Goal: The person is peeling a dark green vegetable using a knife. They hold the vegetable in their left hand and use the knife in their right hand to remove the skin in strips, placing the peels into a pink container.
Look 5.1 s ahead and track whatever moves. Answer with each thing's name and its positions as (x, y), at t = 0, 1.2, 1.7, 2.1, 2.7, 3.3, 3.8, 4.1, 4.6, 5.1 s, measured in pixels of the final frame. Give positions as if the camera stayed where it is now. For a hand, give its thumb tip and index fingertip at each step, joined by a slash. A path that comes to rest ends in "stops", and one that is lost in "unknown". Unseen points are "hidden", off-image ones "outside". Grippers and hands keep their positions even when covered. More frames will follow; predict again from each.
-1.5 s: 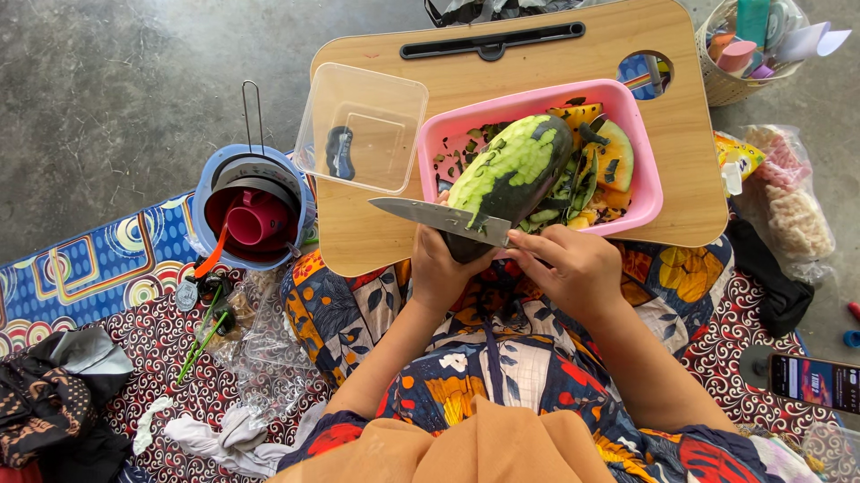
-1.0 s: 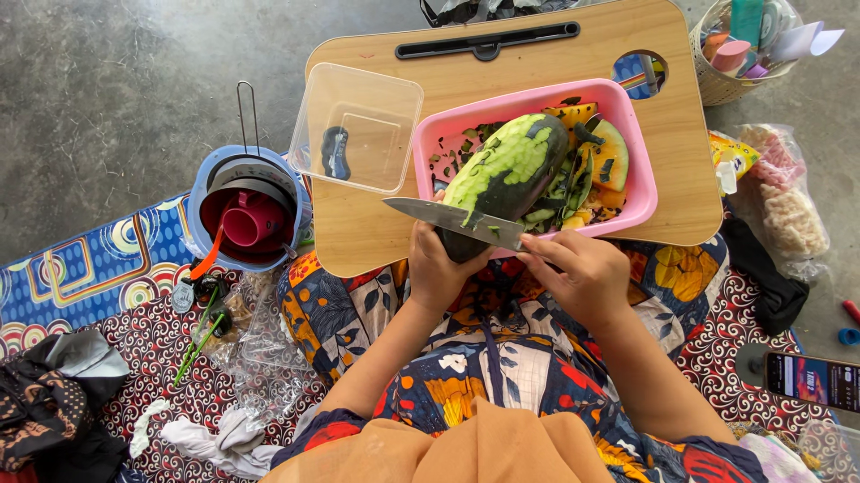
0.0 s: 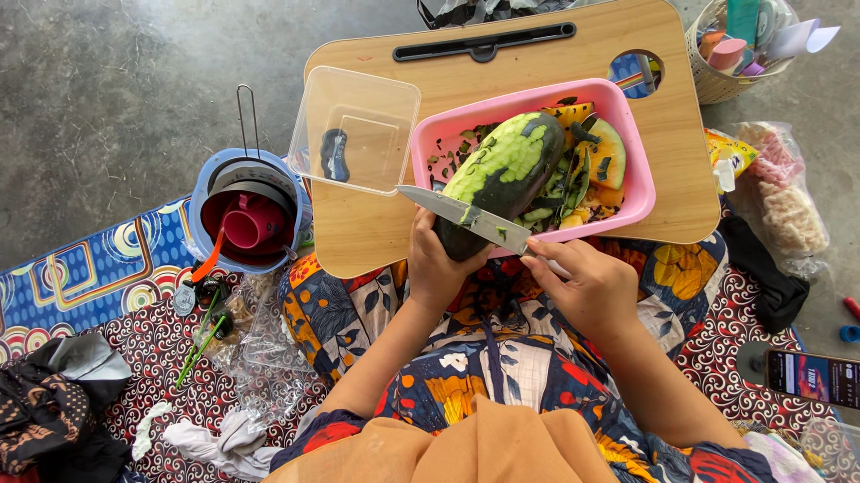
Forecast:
steel kitchen knife: (486, 224) (466, 213) (452, 207) (504, 226) (453, 203) (486, 216) (473, 209) (500, 221) (467, 204) (503, 219)
right hand: (526, 260)/(533, 243) (509, 249)/(513, 229) (494, 244)/(499, 224) (550, 261)/(555, 242) (492, 236)/(496, 220) (526, 249)/(532, 232) (516, 240)/(522, 226) (541, 257)/(552, 238) (507, 238)/(513, 222) (543, 255)/(552, 237)

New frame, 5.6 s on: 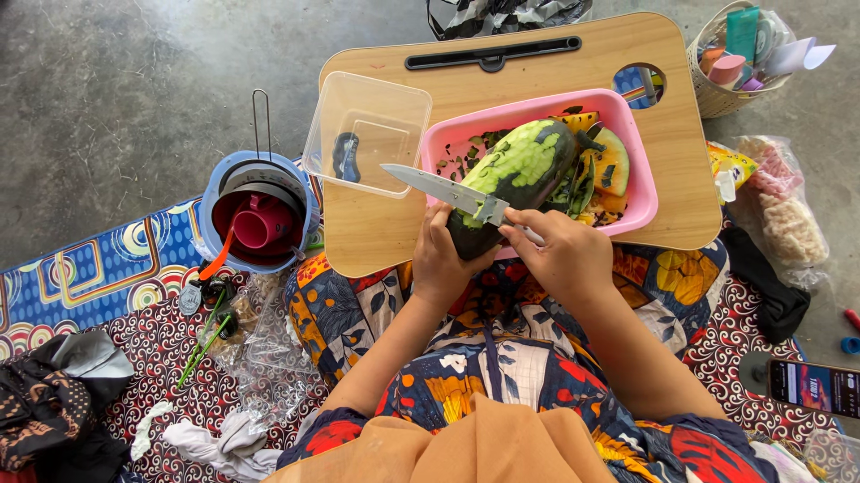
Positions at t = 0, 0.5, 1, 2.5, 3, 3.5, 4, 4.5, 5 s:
steel kitchen knife: (468, 200) (519, 221) (468, 196) (500, 172) (505, 185) (533, 170) (515, 191) (508, 183) (493, 169)
left hand: (498, 246)/(448, 205) (498, 246)/(448, 203) (499, 246)/(446, 203) (501, 263)/(446, 201) (506, 219)/(510, 206) (499, 187)/(488, 186) (493, 186)/(490, 187) stops
right hand: (505, 230)/(510, 215) (558, 256)/(569, 237) (505, 226)/(512, 211) (532, 210)/(540, 193) (540, 224)/(550, 204) (576, 228)/(559, 218) (555, 254)/(554, 223) (544, 243)/(539, 208) (529, 222)/(523, 189)

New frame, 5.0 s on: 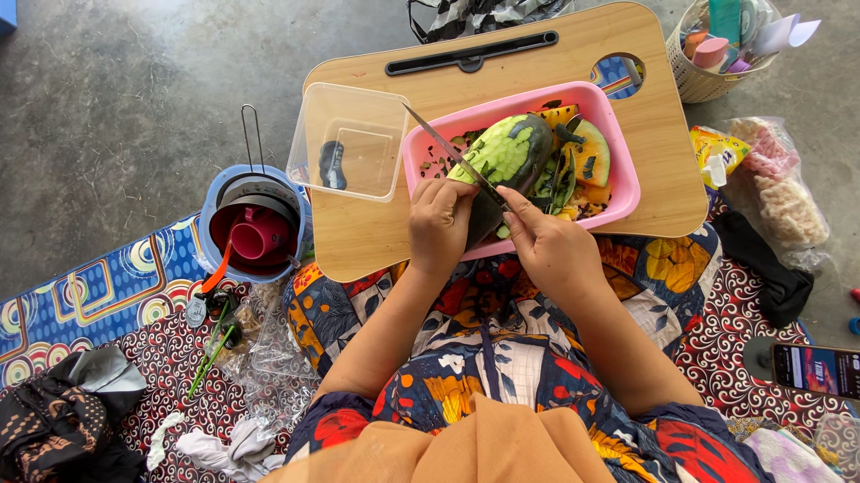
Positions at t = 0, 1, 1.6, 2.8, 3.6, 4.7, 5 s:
steel kitchen knife: (469, 169) (507, 182) (491, 177) (518, 178) (514, 185) (465, 198) (446, 187)
left hand: (471, 191)/(471, 190) (479, 180)/(473, 177) (482, 188)/(480, 186) (471, 151)/(459, 152) (440, 158)/(421, 131) (480, 227)/(440, 187) (478, 226)/(441, 188)
right hand: (507, 219)/(500, 188) (543, 233)/(538, 204) (527, 229)/(521, 197) (549, 231)/(547, 202) (550, 235)/(547, 209) (500, 236)/(491, 216) (482, 222)/(473, 203)

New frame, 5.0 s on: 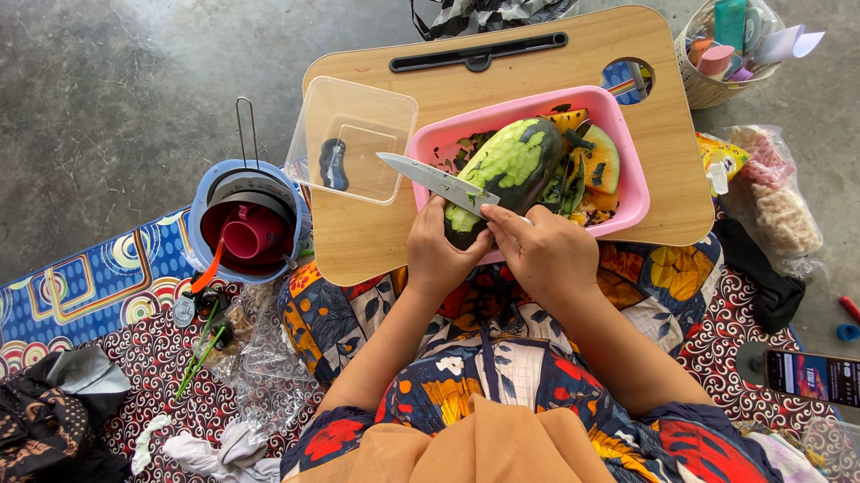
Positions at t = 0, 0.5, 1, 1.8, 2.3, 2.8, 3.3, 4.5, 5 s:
steel kitchen knife: (458, 192) (499, 209) (469, 193) (465, 186) (507, 203) (468, 182) (510, 200) (513, 195) (493, 181)
right hand: (495, 229)/(486, 209) (536, 247)/(529, 229) (508, 229)/(499, 211) (502, 221)/(495, 204) (546, 241)/(537, 220) (503, 219)/(496, 202) (549, 238)/(540, 218) (549, 233)/(545, 216) (527, 217)/(522, 199)

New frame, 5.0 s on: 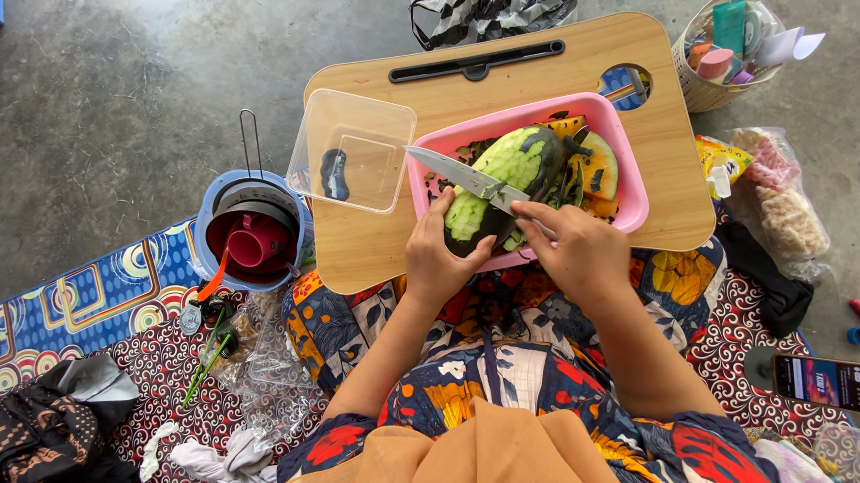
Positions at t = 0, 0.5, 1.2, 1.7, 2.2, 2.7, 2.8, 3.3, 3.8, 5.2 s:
steel kitchen knife: (489, 189) (506, 193) (526, 195) (505, 159) (571, 162) (475, 245) (475, 245) (457, 226) (480, 237) (491, 234)
left hand: (489, 239)/(449, 190) (489, 239)/(448, 189) (489, 239)/(449, 190) (489, 240)/(448, 190) (488, 238)/(448, 190) (493, 265)/(447, 188) (491, 263)/(445, 188) (489, 259)/(445, 189) stops
right hand: (524, 225)/(518, 207) (537, 230)/(534, 213) (560, 237)/(559, 219) (540, 201)/(537, 182) (603, 212)/(594, 198) (519, 282)/(511, 263) (516, 282)/(508, 264) (495, 264)/(489, 244) (517, 272)/(512, 254) (528, 270)/(522, 249)

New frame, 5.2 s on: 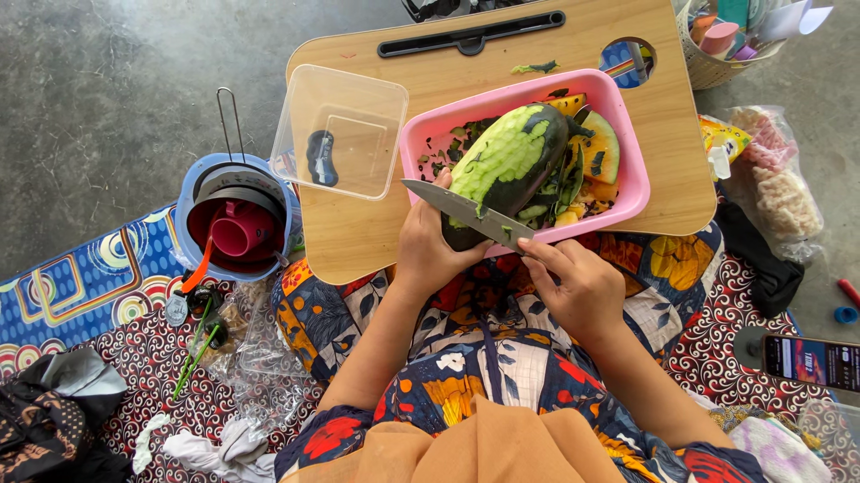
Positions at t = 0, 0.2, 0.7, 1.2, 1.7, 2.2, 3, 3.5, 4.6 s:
steel kitchen knife: (489, 223) (487, 220) (470, 211) (472, 211) (492, 218) (464, 196) (490, 198) (479, 204) (479, 172)
right hand: (527, 260)/(522, 238) (522, 259)/(517, 236) (507, 249)/(500, 228) (507, 248)/(502, 229) (528, 260)/(524, 238) (499, 235)/(495, 215) (524, 242)/(528, 219) (511, 245)/(514, 224) (510, 213)/(513, 192)

